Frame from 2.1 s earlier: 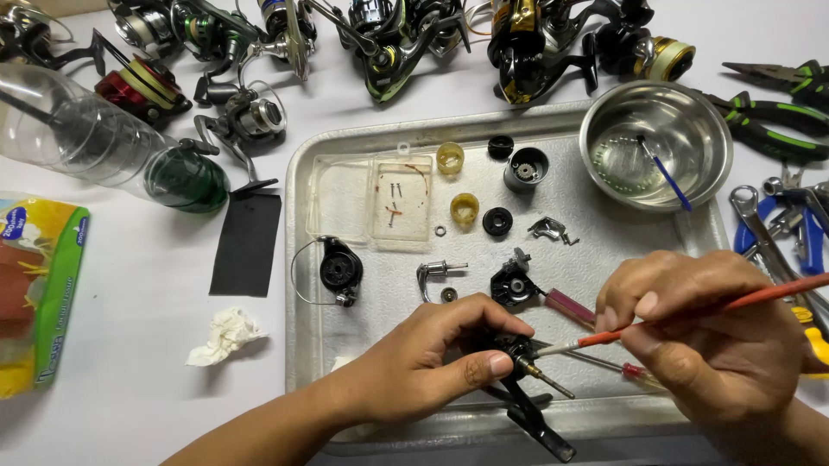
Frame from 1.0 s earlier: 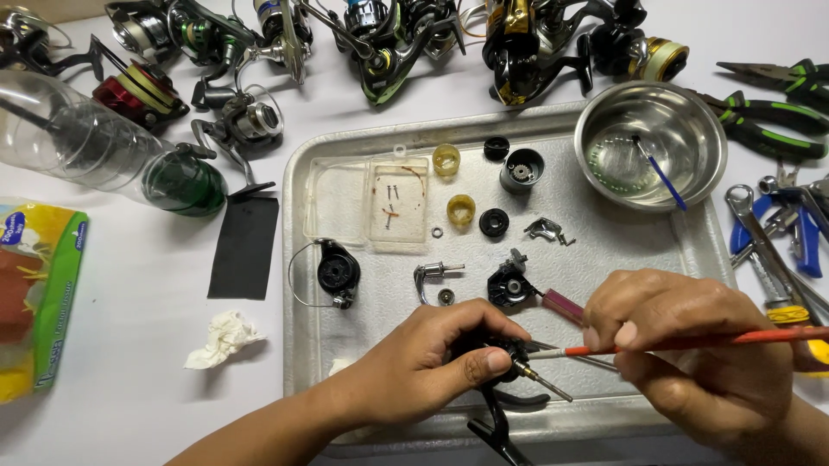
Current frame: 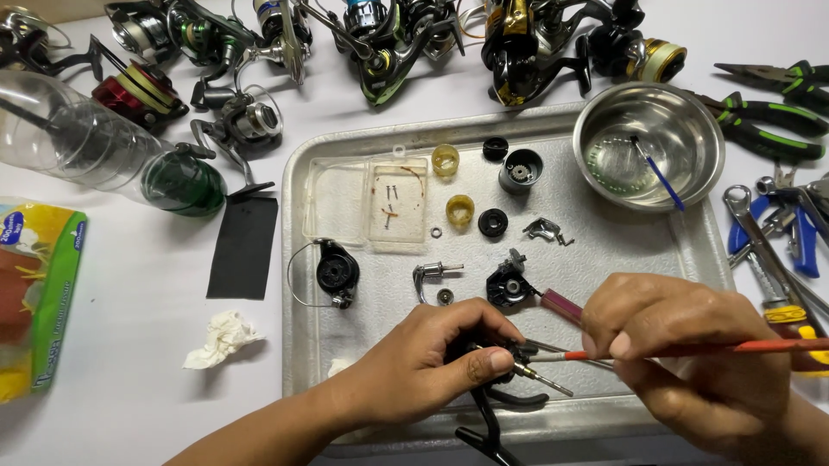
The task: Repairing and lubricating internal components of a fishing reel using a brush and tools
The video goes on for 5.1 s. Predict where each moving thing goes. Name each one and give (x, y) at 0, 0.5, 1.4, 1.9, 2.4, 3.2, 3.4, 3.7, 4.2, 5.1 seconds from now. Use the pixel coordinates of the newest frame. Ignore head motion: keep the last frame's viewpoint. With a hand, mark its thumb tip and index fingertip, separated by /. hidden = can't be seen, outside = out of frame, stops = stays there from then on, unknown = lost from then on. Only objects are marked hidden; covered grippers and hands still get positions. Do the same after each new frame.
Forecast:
red-handled paintbrush: (700, 348) (705, 363) (667, 388) (668, 395) (661, 394) (685, 347) (714, 287) (686, 229) (557, 127) (491, 125)
black fishing reel body: (486, 362) (481, 359) (479, 354) (482, 353) (482, 353) (490, 345) (468, 323) (413, 282) stops
left hand: (508, 357)/(516, 344) (502, 346)/(509, 334) (484, 324)/(485, 321) (482, 325)/(486, 321) (482, 325)/(484, 318) (478, 323)/(491, 310) (449, 291)/(477, 291) (382, 256)/(417, 250) stops
right hand: (637, 376)/(619, 353) (658, 399)/(634, 377) (602, 384)/(612, 381) (597, 389)/(609, 386) (599, 400)/(613, 387) (640, 348)/(657, 347) (690, 291)/(708, 270) (627, 239)/(643, 229) (491, 141)/(502, 139) (455, 147)/(461, 142)

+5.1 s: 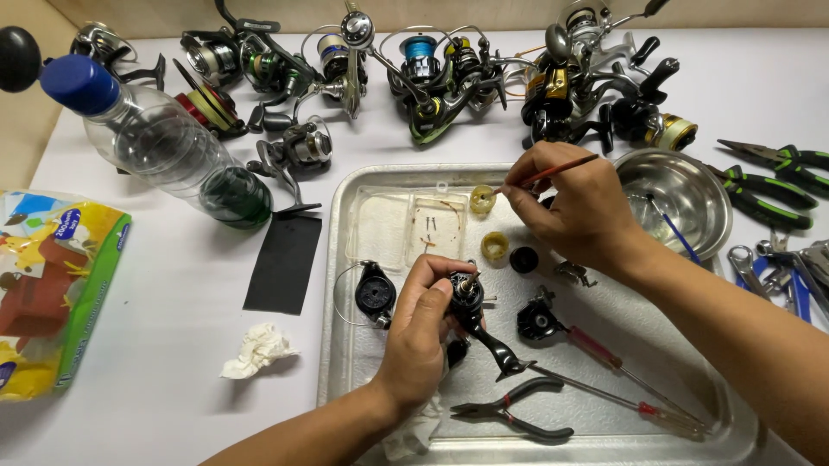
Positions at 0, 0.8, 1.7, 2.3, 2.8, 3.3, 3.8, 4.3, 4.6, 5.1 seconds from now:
red-handled paintbrush: (544, 173) (632, 167) (685, 361) (686, 374) (692, 362) (700, 291) (693, 318) (700, 334) (708, 340) (709, 352)
black fishing reel body: (469, 306) (475, 307) (517, 355) (518, 355) (518, 357) (512, 354) (520, 362) stops
left hand: (445, 283)/(471, 277) (454, 280)/(476, 275) (513, 326)/(513, 325) (514, 323)/(512, 325) (511, 325)/(517, 327) (516, 328)/(538, 319) (540, 352)/(555, 343) stops
right hand: (509, 189)/(516, 185) (565, 178)/(573, 172) (643, 383)/(662, 374) (634, 380)/(640, 374) (636, 363)/(646, 360) (675, 308)/(690, 285) (643, 349)/(645, 328) (660, 363)/(646, 342) (660, 370)/(644, 347) (667, 375)/(661, 356)

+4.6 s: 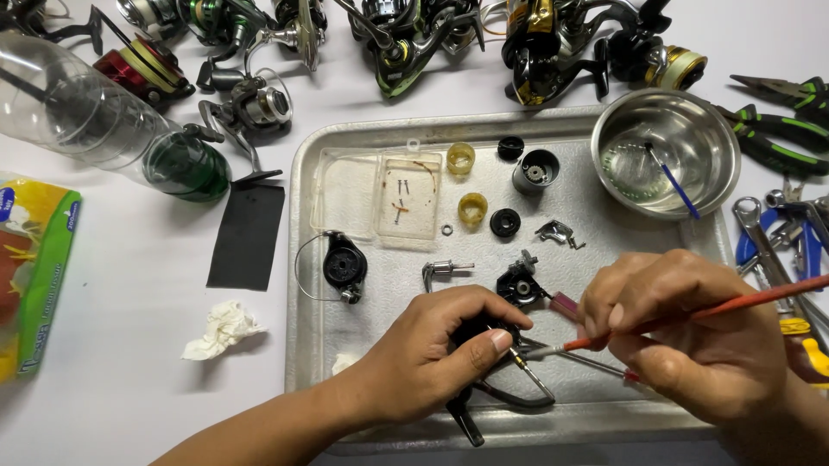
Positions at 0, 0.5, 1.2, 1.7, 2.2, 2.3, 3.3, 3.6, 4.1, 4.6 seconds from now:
red-handled paintbrush: (693, 316) (693, 331) (692, 367) (700, 362) (701, 326) (692, 330) (722, 301) (705, 354) (686, 369) (683, 331)
black fishing reel body: (483, 346) (482, 345) (480, 348) (485, 347) (485, 345) (485, 345) (488, 328) stops
left hand: (505, 337)/(526, 323) (504, 335)/(525, 322) (512, 340)/(523, 325) (511, 341)/(523, 322) (509, 341)/(527, 322) (508, 341)/(526, 321) (478, 297)/(515, 293) (473, 297)/(503, 290) (478, 303)/(505, 292) (477, 299)/(507, 298)
right hand: (636, 350)/(620, 324) (643, 356)/(637, 336) (604, 378)/(611, 363) (615, 370)/(620, 358) (616, 336)/(623, 322) (610, 343)/(616, 330) (698, 303)/(726, 280) (662, 345)/(688, 349) (614, 367)/(640, 360) (606, 330)/(625, 322)

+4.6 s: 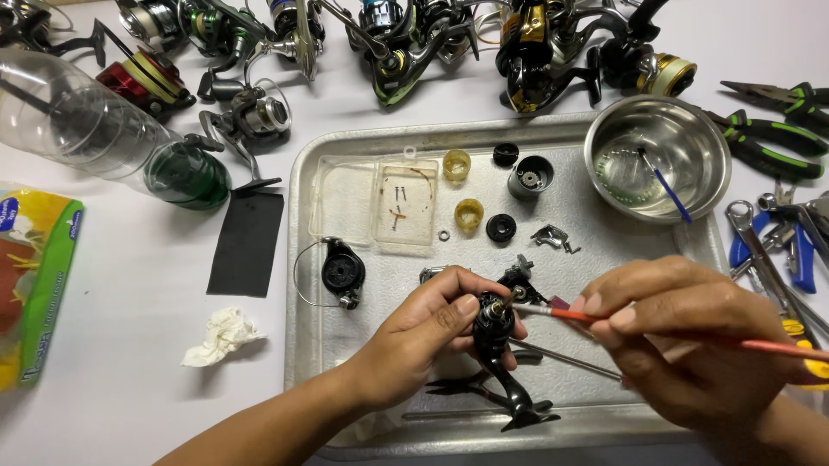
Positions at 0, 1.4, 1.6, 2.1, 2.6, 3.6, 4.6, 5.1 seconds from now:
red-handled paintbrush: (674, 333) (693, 311) (701, 314) (745, 263) (732, 287) (701, 281) (694, 322) (692, 350)
black fishing reel body: (491, 331) (491, 331) (492, 335) (475, 327) (467, 324) (477, 340) stops
left hand: (473, 304)/(502, 302) (473, 300)/(496, 309) (474, 300)/(497, 313) (469, 279)/(509, 300) (463, 277)/(505, 303) (487, 308)/(513, 319) (479, 334)/(506, 325) (484, 335)/(510, 325)
right hand: (599, 332)/(617, 324) (620, 313)/(647, 301) (613, 321)/(637, 306) (697, 269)/(721, 258) (711, 281)/(697, 263) (624, 303)/(633, 290) (601, 341)/(615, 329) (586, 352)/(603, 353)

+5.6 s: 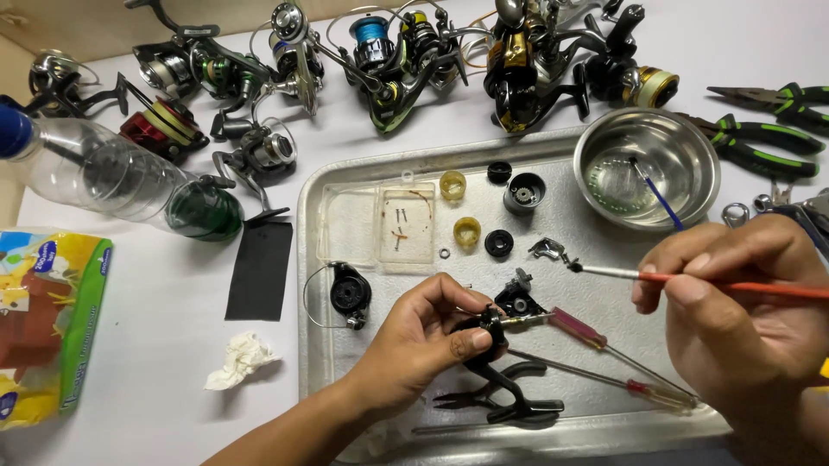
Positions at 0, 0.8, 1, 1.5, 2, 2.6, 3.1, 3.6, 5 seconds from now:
red-handled paintbrush: (725, 286) (641, 324) (651, 317) (675, 259) (649, 233) (653, 242) (622, 317) (642, 309) (540, 160)
black fishing reel body: (479, 340) (460, 317) (471, 329) (518, 352) (488, 337) (478, 324) (472, 317) (472, 318) (413, 288)
left hand: (484, 338)/(476, 313) (446, 292)/(443, 275) (457, 313)/(437, 293) (483, 334)/(494, 312) (449, 334)/(457, 306) (443, 335)/(441, 300) (440, 330)/(430, 298) (441, 331)/(430, 301) (394, 313)/(384, 268)
right hand: (684, 283)/(705, 271) (553, 324)/(560, 301) (554, 316)/(579, 298) (584, 284)/(609, 252) (602, 227)/(597, 222) (637, 251)/(636, 240) (592, 331)/(563, 313) (629, 314)/(599, 309) (484, 178)/(487, 171)

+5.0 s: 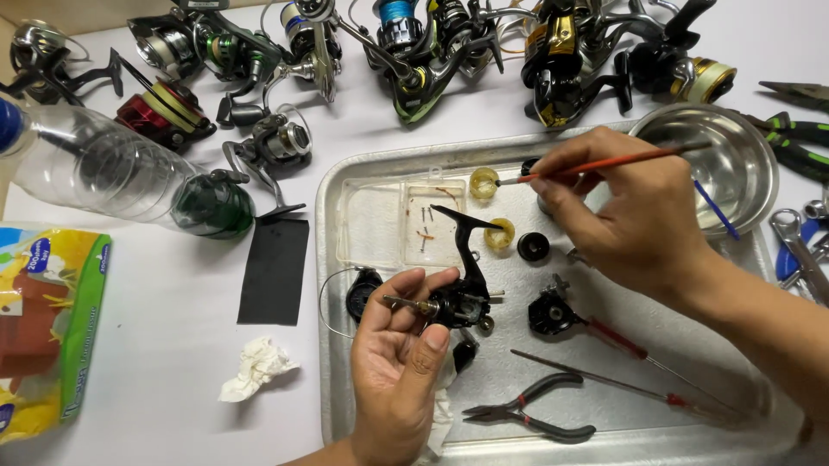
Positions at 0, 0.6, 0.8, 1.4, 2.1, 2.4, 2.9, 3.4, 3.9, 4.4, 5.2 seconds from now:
red-handled paintbrush: (602, 163) (710, 204) (709, 322) (665, 367) (664, 383) (671, 374) (681, 352) (672, 363) (692, 351) (685, 343) (679, 354)
black fishing reel body: (459, 303) (485, 321) (499, 328) (511, 336) (514, 338) (512, 337) (516, 344) (518, 343) (518, 344) (518, 346) (516, 334)
left hand: (440, 332)/(422, 278) (454, 329)/(442, 294) (466, 332)/(458, 294) (485, 342)/(470, 300) (489, 346)/(472, 303) (491, 345)/(472, 303) (490, 346)/(476, 305) (498, 353)/(481, 306) (489, 344)/(476, 306) (491, 343)/(478, 308) (496, 349)/(474, 307)
right hand: (536, 180)/(539, 173) (695, 205)/(712, 191) (684, 326)/(704, 311) (590, 373)/(606, 360) (590, 384)/(603, 373) (601, 385)/(612, 366) (624, 356)/(642, 339) (594, 359)/(613, 353) (630, 355)/(642, 342) (611, 347)/(627, 336) (594, 360)/(597, 351)

